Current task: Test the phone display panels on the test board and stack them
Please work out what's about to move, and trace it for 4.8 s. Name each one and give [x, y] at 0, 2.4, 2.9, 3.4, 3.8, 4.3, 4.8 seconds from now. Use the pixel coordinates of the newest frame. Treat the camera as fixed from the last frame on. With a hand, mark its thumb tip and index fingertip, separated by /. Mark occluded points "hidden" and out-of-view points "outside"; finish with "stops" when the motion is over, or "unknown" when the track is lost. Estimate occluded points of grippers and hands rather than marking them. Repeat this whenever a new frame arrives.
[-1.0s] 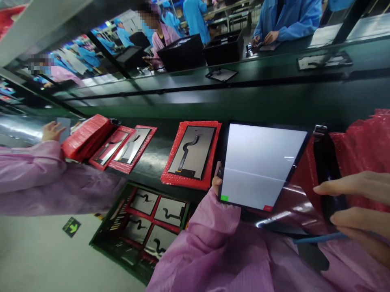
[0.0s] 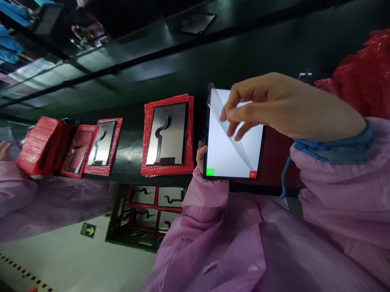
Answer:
display panel with black flex cable: [235, 136] hidden hidden [238, 131] [236, 134] [232, 135] [252, 134]
clear protective film: [232, 130] hidden hidden [244, 124] hidden hidden hidden

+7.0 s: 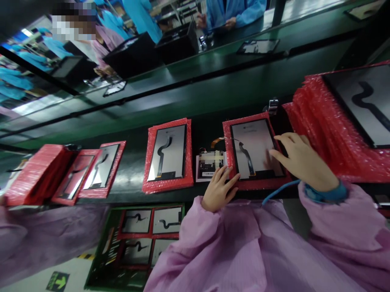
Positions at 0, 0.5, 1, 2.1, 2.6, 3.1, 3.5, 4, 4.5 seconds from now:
display panel with black flex cable: [256, 149] [253, 149] [253, 149] [253, 149] [253, 149] [255, 147] [258, 143] [239, 150] [163, 150]
red bubble-wrap sleeve: [256, 154] [256, 154] [256, 154] [256, 154] [256, 154] [256, 151] [260, 142] [240, 151] [164, 156]
orange ribbon cable: [218, 141] [229, 143] [228, 147] [229, 146] [215, 135] stops
left hand: [236, 187]/[240, 176] [227, 140]/[228, 142] [227, 146]/[226, 151] [228, 146]/[228, 152] [209, 139]/[200, 128] [248, 179]/[250, 161] [247, 178]/[233, 154] [222, 167]/[215, 157] [154, 161]/[149, 160]
right hand: [270, 151]/[271, 139] [230, 146]/[229, 147] [234, 150]/[233, 151] [230, 149]/[234, 152] [265, 117]/[265, 117] [268, 115]/[265, 118] [275, 106]/[281, 98] [265, 111]/[267, 104] [256, 118]/[258, 113]

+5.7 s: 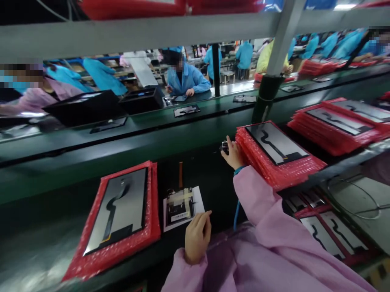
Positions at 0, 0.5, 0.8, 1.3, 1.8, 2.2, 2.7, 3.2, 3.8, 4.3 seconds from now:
display panel with black flex cable: [275, 143] [275, 143] [275, 143] [275, 143] [271, 150] [236, 169] [220, 178] [220, 177] [225, 175] [226, 172]
red bubble-wrap sleeve: [277, 148] [277, 148] [277, 148] [277, 148] [274, 156] [236, 184] [222, 193] [219, 192] [216, 188] [216, 188]
left hand: [207, 218]/[212, 213] [207, 220]/[212, 216] [207, 220]/[212, 216] [231, 212]/[237, 210] [263, 160]/[260, 162] [227, 185]/[221, 185] [213, 196]/[205, 182] [221, 209]/[212, 193] [221, 211]/[210, 193] [219, 212]/[204, 193]

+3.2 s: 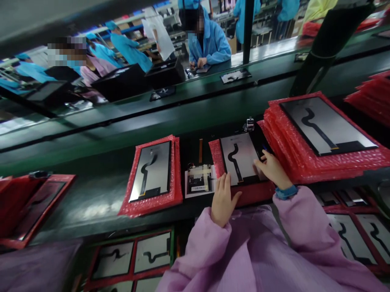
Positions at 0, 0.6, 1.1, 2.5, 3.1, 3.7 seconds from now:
display panel with black flex cable: [241, 158] [247, 157] [249, 154] [242, 163] stops
red bubble-wrap sleeve: [241, 174] [243, 166] stops
blue pen: hidden hidden hidden [254, 180] [266, 175] [260, 177]
left hand: [239, 190]/[231, 173] [239, 192]/[229, 173] [237, 192]/[223, 172] [245, 194]/[248, 198] [229, 189]/[231, 196] [231, 190]/[233, 192]
right hand: [255, 160]/[259, 151] [259, 156]/[260, 151] [264, 154]/[266, 149] [243, 186]/[243, 193] [253, 170]/[257, 176] [246, 175]/[252, 183]

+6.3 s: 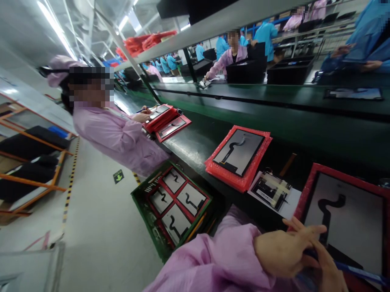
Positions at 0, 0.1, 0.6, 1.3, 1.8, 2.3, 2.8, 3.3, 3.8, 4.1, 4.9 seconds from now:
orange ribbon cable: [288, 165] [288, 165] [288, 165] [288, 165] [288, 165] [289, 154] [295, 157] [301, 162] [304, 166] [304, 167] [307, 189]
left hand: [324, 270]/[324, 232] [327, 272]/[326, 230] [282, 207]/[276, 188] [273, 202]/[272, 184] [289, 172]/[289, 163] [293, 162]/[287, 150] [299, 160]/[297, 160] [304, 161]/[302, 164] [307, 164]/[301, 171] [307, 166]/[305, 170] [304, 186]/[300, 191]

